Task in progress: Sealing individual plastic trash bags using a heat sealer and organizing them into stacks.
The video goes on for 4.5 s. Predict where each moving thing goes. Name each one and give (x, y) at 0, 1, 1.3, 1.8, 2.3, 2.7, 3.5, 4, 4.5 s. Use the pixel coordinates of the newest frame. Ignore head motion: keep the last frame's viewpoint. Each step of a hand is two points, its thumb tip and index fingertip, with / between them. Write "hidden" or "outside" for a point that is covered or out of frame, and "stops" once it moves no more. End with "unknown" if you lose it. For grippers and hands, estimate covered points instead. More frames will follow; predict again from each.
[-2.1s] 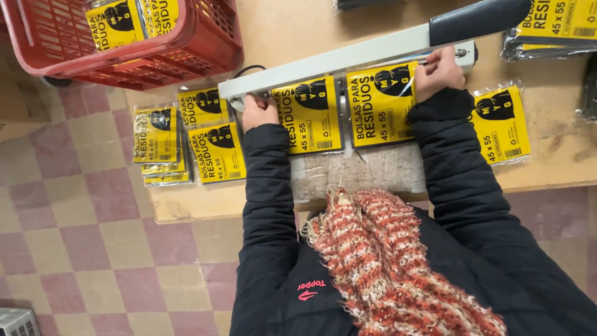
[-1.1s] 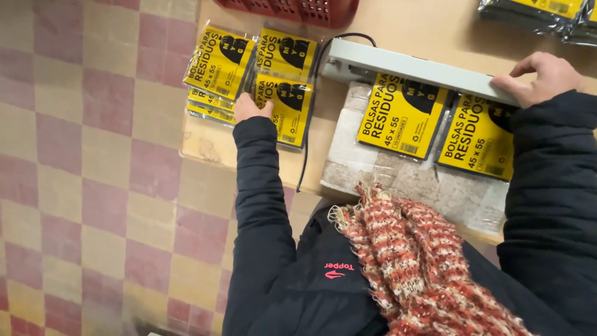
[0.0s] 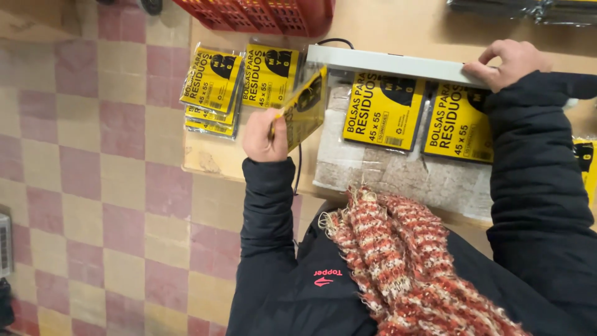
heat sealer lever with black handle: (448, 72) (525, 48) stops
yellow trash bag pack: (384, 112) (384, 112) (384, 112) (384, 112) (489, 142) (524, 157) hidden hidden hidden
yellow trash bag pack: (460, 123) (471, 107) (467, 111) (421, 98) (501, 130) (544, 147) (578, 161) stops
yellow trash bag pack: (303, 110) (369, 132) (378, 151) (381, 150) (380, 142) (370, 128) (413, 114) (380, 123) (373, 107)
yellow trash bag pack: hidden hidden hidden hidden hidden hidden (438, 140) (456, 146) (458, 117)
left hand: (283, 116)/(279, 108) (347, 89)/(357, 88) (364, 102)/(368, 110) (364, 103)/(365, 114) (361, 99)/(365, 104) (348, 89)/(352, 89) (363, 132)/(368, 124) (351, 88)/(349, 87) (345, 72)/(336, 75)
right hand: (468, 67)/(486, 66) (486, 106)/(520, 102) (499, 108)/(511, 111) (450, 98)/(461, 93) (518, 135)/(524, 120) (556, 141)/(576, 143) (485, 144)/(486, 147) (512, 110)/(511, 113) (516, 81)/(516, 87)

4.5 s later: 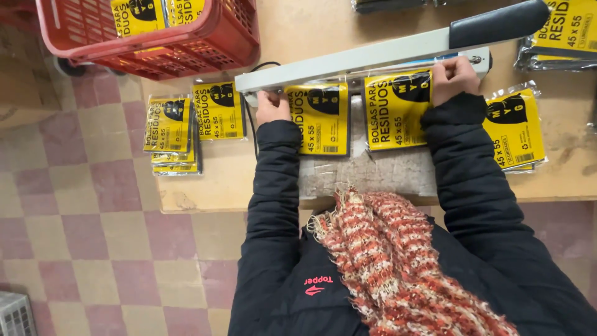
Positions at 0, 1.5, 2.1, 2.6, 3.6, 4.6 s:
heat sealer lever with black handle: (392, 51) (392, 51) (372, 63) (356, 86) (374, 76) (354, 69)
yellow trash bag pack: (399, 109) (396, 105) (389, 120) stops
yellow trash bag pack: (168, 124) (168, 124) (168, 124) (156, 130) (170, 128) (230, 98)
left hand: (283, 93)/(276, 98) (281, 97)/(275, 91) (334, 156)/(322, 124) (164, 129)/(145, 133) (173, 111)/(152, 115) (200, 79)/(195, 62)
right hand: (438, 64)/(441, 69) (442, 66)/(450, 69) (379, 58)/(402, 44) (381, 78)/(399, 71) (412, 68)/(425, 65) (387, 61)/(402, 55)

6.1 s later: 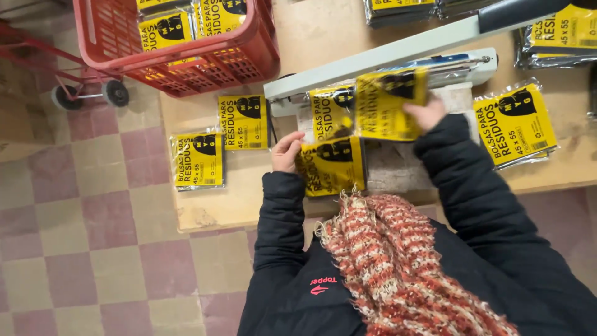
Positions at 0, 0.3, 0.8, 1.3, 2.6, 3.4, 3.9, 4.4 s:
yellow trash bag pack: (336, 114) (336, 114) (350, 119) (513, 125) hidden hidden hidden hidden
yellow trash bag pack: (390, 105) (361, 106) (362, 107) (513, 117) (499, 100) stops
yellow trash bag pack: (333, 166) (333, 173) (336, 174) (330, 157) (329, 142) (318, 121) stops
yellow trash bag pack: hidden hidden hidden hidden (387, 131) (393, 111) (395, 112) (389, 114)
left hand: (298, 141)/(299, 133) (307, 145)/(310, 139) (311, 144)/(313, 138) (300, 130)/(301, 123) (298, 121)/(296, 122) (287, 102)/(281, 104) (359, 136)/(350, 106) (360, 134)/(351, 103)
right hand: (407, 103)/(408, 91) (374, 108)/(370, 101) (376, 113)/(375, 102) (527, 128)/(528, 111) (413, 101)/(409, 103) (425, 72)/(427, 72) (402, 103)/(414, 88) (402, 104)/(408, 89)

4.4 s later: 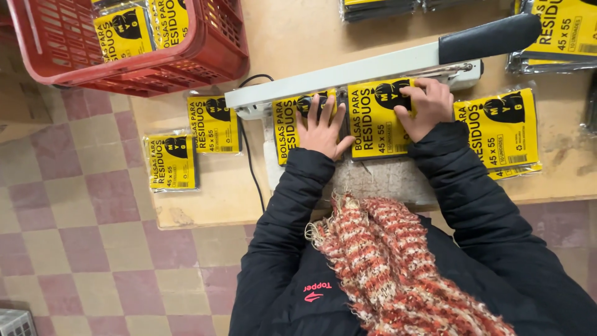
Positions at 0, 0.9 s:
heat sealer lever with black handle: (382, 65) (350, 70)
left hand: (352, 138)/(341, 105) (335, 159)/(318, 166)
right hand: (398, 107)/(405, 90) (383, 60)/(396, 52)

